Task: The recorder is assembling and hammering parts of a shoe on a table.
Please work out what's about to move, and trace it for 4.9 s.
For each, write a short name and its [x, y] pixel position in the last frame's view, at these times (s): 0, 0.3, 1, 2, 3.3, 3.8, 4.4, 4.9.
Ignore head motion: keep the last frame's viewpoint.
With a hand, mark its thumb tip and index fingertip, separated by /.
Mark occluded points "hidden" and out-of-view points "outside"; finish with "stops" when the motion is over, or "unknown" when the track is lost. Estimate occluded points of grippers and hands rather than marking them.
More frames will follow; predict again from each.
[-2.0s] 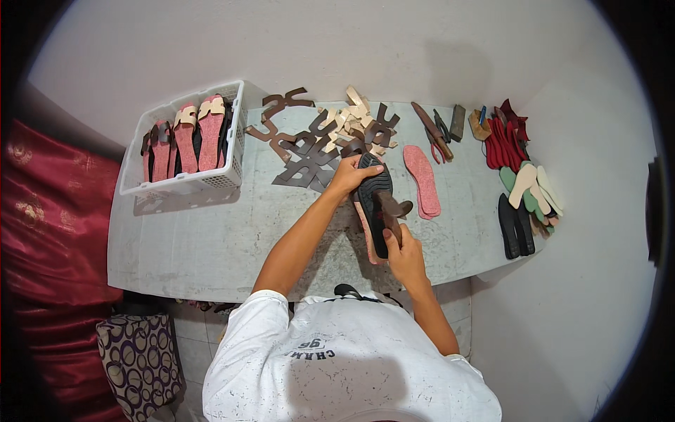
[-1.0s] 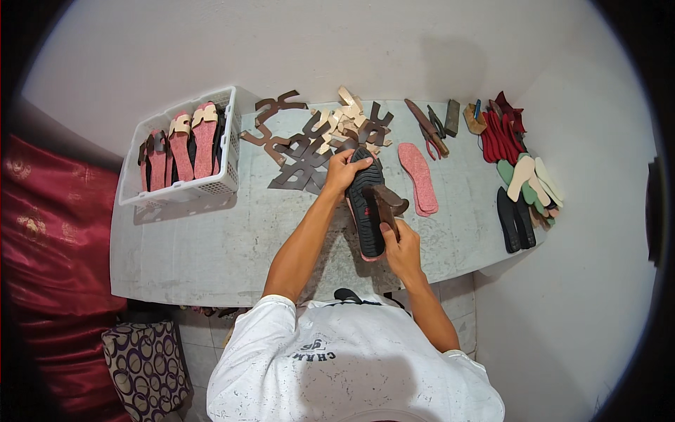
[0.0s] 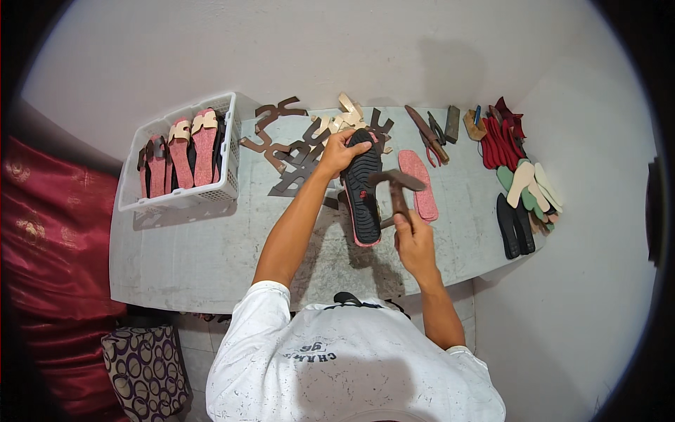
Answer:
pink sandal with black sole and dark strap: [363, 189] [361, 187] [363, 182] [362, 183] [352, 162] stops
wooden-handled cobbler's hammer: [399, 195] [386, 207] [378, 192] [389, 219] [384, 218] [385, 221] [389, 217] [386, 208]
left hand: [370, 145]/[370, 137] [366, 144]/[364, 136] [361, 141]/[360, 133] [362, 140]/[361, 133] [353, 120]/[351, 113] [353, 118]/[350, 110] [349, 120]/[346, 114] [347, 121]/[345, 114]
right hand: [397, 216]/[396, 226] [388, 219]/[393, 220] [383, 212]/[390, 219] [388, 232]/[391, 230] [384, 237]/[390, 242] [386, 236]/[391, 237] [389, 232]/[392, 233] [386, 220]/[392, 224]

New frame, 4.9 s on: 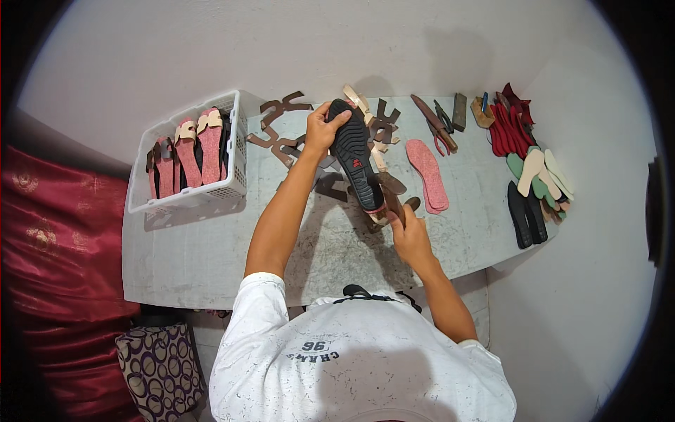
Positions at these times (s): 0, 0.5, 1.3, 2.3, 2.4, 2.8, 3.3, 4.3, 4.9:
pink sandal with black sole and dark strap: [354, 156] [362, 161] [368, 180] [371, 186] [369, 185] [372, 186] stops
wooden-handled cobbler's hammer: [392, 198] [416, 197] [399, 190] [399, 198] [401, 195] [421, 189] [419, 196] [421, 206] [420, 202]
left hand: [349, 113]/[346, 107] [359, 118]/[357, 111] [364, 136]/[363, 130] [366, 141]/[365, 138] [365, 142]/[364, 138] [368, 143]/[367, 138] [368, 144]/[367, 138] [374, 140]/[373, 135] [375, 143]/[374, 138]
right hand: [393, 211]/[399, 215] [407, 212]/[401, 206] [400, 209]/[404, 216] [405, 213]/[408, 219] [402, 214]/[406, 220] [409, 206]/[408, 208] [405, 214]/[405, 219] [418, 228]/[416, 241] [417, 225]/[418, 237]

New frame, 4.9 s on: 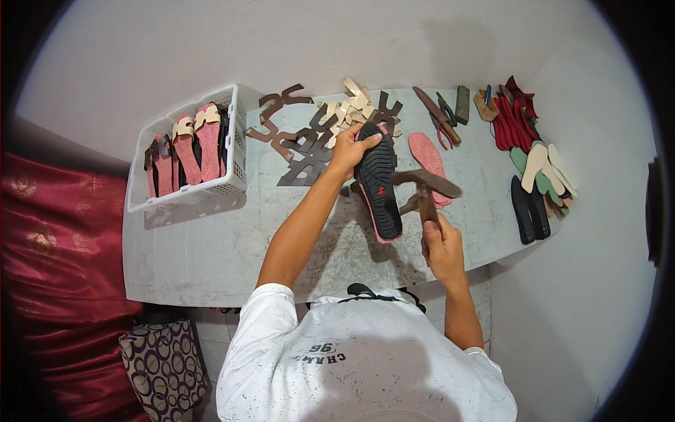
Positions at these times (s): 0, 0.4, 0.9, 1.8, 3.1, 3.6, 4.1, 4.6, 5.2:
pink sandal with black sole and dark strap: [379, 183] [377, 187] [379, 195] [380, 195] [382, 196] [385, 206] stops
wooden-handled cobbler's hammer: [426, 198] [405, 207] [405, 205] [422, 184] [411, 199] [417, 207] [426, 191] [428, 169] [398, 198]
left hand: [379, 137]/[378, 131] [376, 141]/[374, 137] [376, 148]/[376, 144] [376, 148]/[375, 144] [388, 189]/[377, 170] [389, 201]/[379, 181] stops
right hand: [423, 223]/[423, 234] [404, 222]/[408, 228] [404, 218]/[407, 222] [415, 206]/[412, 215] [409, 216]/[408, 221] [418, 226]/[412, 244] [415, 211]/[412, 207] [416, 195]/[413, 203] [399, 214]/[405, 216]

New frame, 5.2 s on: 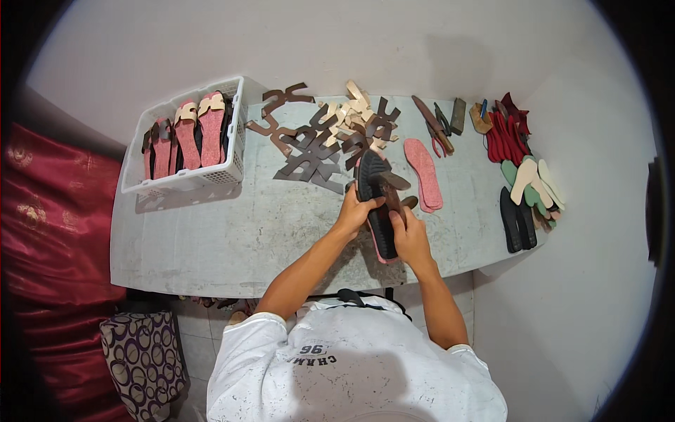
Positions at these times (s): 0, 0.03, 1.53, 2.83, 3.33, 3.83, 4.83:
pink sandal with black sole and dark strap: [377, 207] [377, 208] [379, 207] [377, 205] [386, 193] [281, 172] [169, 133]
wooden-handled cobbler's hammer: [392, 196] [392, 194] [398, 215] [399, 226] stops
left hand: [384, 199]/[375, 183] [385, 200]/[376, 183] [383, 199]/[373, 184] [394, 246]/[397, 239] [392, 244]/[395, 241] [265, 213]/[259, 201] [167, 170]/[152, 160]
right hand: [392, 212]/[397, 215] [395, 210]/[400, 215] [390, 219]/[403, 214] [367, 167]/[366, 160] [384, 153]/[383, 143] [306, 144]/[296, 130] [183, 98]/[181, 92]

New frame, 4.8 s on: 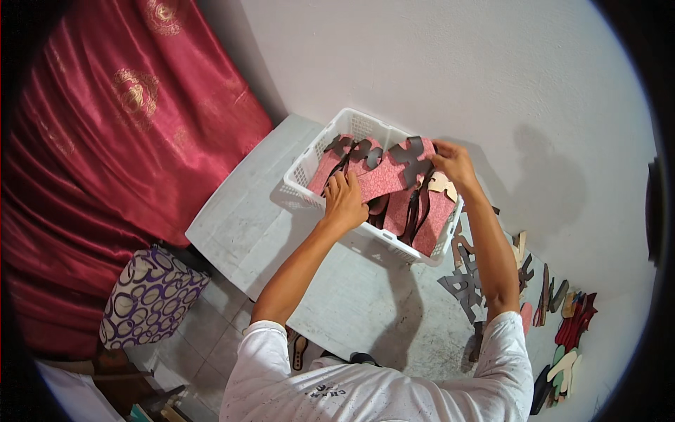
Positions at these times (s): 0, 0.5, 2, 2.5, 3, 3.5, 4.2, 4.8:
pink sandal with black sole and dark strap: [390, 173] [373, 170] [377, 181] stops
pink patterned insole: [526, 318] [526, 318] [526, 318] [526, 318] [526, 318] [519, 333] [514, 321] [537, 306]
left hand: [361, 205]/[353, 183] [356, 193]/[350, 182] [363, 205]/[357, 193] [406, 209]/[410, 203] [519, 307]/[522, 306] [520, 325]/[517, 324] [512, 317]/[502, 302] [545, 309]/[546, 301]
right hand: [430, 157]/[427, 144] [396, 136]/[390, 125] [406, 149]/[409, 137] [496, 276]/[495, 270] [525, 347]/[524, 343] [514, 349]/[514, 346] [503, 343]/[518, 339] [521, 337]/[544, 321]

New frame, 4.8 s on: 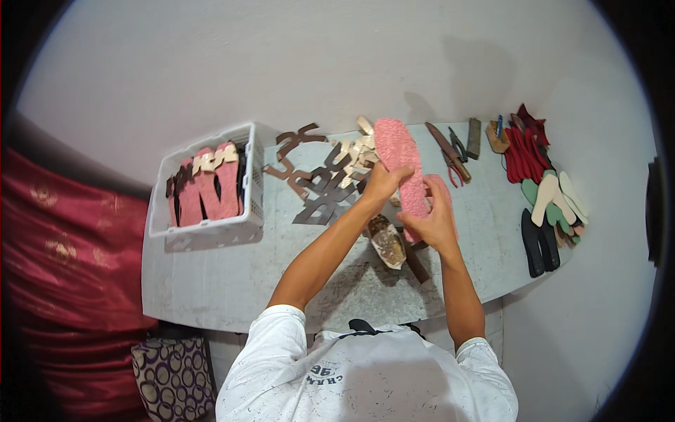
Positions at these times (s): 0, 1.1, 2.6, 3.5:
pink patterned insole: [404, 172] [318, 205] [336, 257] [363, 255]
cream H-shaped strap: hidden [360, 163] [353, 206] [379, 223]
left hand: [410, 168]/[409, 159] [324, 193]/[330, 189] [363, 223]/[374, 224] [379, 232]/[393, 231]
right hand: [402, 216]/[425, 180] [366, 159]/[369, 158] [352, 197]/[349, 182] [405, 225]/[409, 207]

